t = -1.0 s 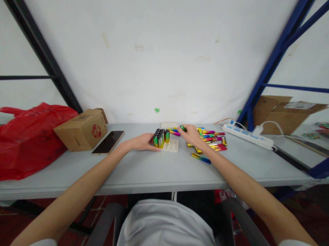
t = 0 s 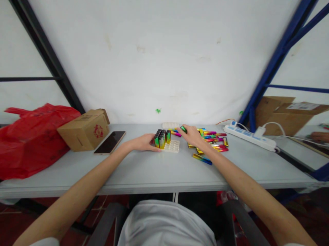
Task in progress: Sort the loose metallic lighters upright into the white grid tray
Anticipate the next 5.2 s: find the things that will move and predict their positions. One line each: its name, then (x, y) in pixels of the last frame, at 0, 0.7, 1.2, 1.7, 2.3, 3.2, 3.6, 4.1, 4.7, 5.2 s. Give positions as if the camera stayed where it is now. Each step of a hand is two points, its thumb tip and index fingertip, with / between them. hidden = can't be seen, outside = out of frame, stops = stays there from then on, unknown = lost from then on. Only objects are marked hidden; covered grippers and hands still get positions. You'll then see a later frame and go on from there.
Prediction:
green and gold lighter: (184, 130) (171, 139) (168, 138) stops
blue and gold lighter: hidden hidden hidden (189, 133) (187, 128) (184, 126) (183, 130) (181, 131) (182, 131) (175, 142)
right hand: (178, 129)/(181, 134) (171, 136)/(175, 140) (165, 141)/(172, 142) (191, 136)/(190, 136) (186, 130)/(186, 129) (178, 125)/(181, 133) (175, 128)/(184, 136) (174, 129)/(182, 137) (175, 129)/(179, 136) (170, 137)/(174, 140)

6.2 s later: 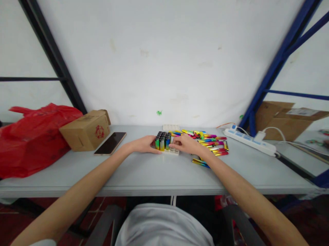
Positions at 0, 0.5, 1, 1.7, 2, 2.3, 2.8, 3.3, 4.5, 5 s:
magenta and gold lighter: (177, 136) (177, 136) (177, 137) (178, 139) (179, 130) (183, 134) (185, 130) (186, 132) (176, 141) (168, 146)
right hand: (169, 145)/(175, 148) (184, 136)/(182, 131) (180, 139)/(180, 139) (180, 142)/(183, 142) (180, 134)/(181, 131) (181, 125)/(182, 129) (178, 127)/(182, 135) (179, 130)/(185, 137) (171, 137)/(173, 139) (166, 148)/(168, 144)

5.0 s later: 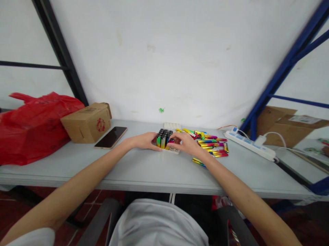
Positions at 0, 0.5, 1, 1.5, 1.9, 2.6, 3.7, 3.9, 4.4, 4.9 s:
blue and gold lighter: (179, 134) (179, 134) (179, 134) (180, 136) (182, 131) (186, 131) (185, 128) (179, 137) (174, 138) (175, 137)
right hand: (167, 145)/(169, 141) (166, 145)/(175, 149) (184, 134)/(183, 131) (183, 138)/(181, 136) (181, 128)/(182, 129) (179, 128)/(187, 137) (181, 127)/(181, 132) (177, 131)/(179, 137) (173, 137)/(177, 140) (183, 137)/(181, 136)

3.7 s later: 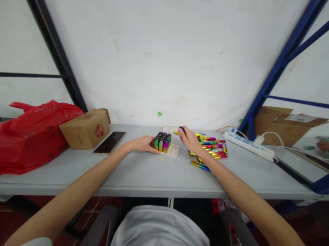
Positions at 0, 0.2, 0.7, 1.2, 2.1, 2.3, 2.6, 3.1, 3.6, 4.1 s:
blue and gold lighter: (183, 131) (178, 140) (173, 141) stops
silver and gold lighter: (177, 133) (177, 133) (177, 133) (177, 133) (181, 132) (183, 132) stops
right hand: (179, 130)/(179, 135) (175, 134)/(178, 140) (172, 140)/(176, 143) (182, 140)/(180, 139) (180, 130)/(182, 132) (181, 128)/(182, 136) (180, 129)/(180, 134) (181, 131)/(186, 138) (179, 131)/(185, 139) (179, 131)/(179, 134)

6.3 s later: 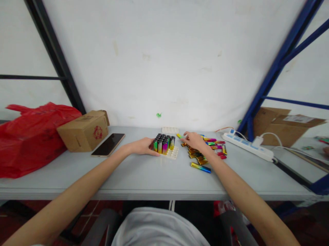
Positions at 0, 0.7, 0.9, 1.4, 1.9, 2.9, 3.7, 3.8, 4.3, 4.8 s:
green and gold lighter: (181, 137) (181, 133) (182, 132) (186, 131) (182, 135) (177, 145) (172, 145) stops
right hand: (182, 140)/(184, 138) (182, 131)/(183, 130) (184, 127)/(183, 128) (180, 128)/(183, 136) (177, 133)/(180, 141) (172, 137)/(174, 140) (170, 142)/(170, 138) (176, 135)/(175, 134) (200, 139)/(195, 137) (196, 143)/(193, 142)

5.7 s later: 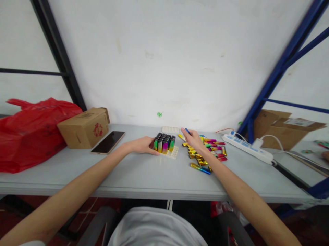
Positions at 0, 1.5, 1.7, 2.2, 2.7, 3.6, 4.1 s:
blue and gold lighter: (188, 132) (171, 146) stops
right hand: (181, 129)/(187, 138) (172, 140)/(173, 140) (171, 144)/(172, 141) (185, 135)/(183, 132) (183, 140)/(185, 137) (186, 141)/(185, 140) (186, 127)/(184, 124)

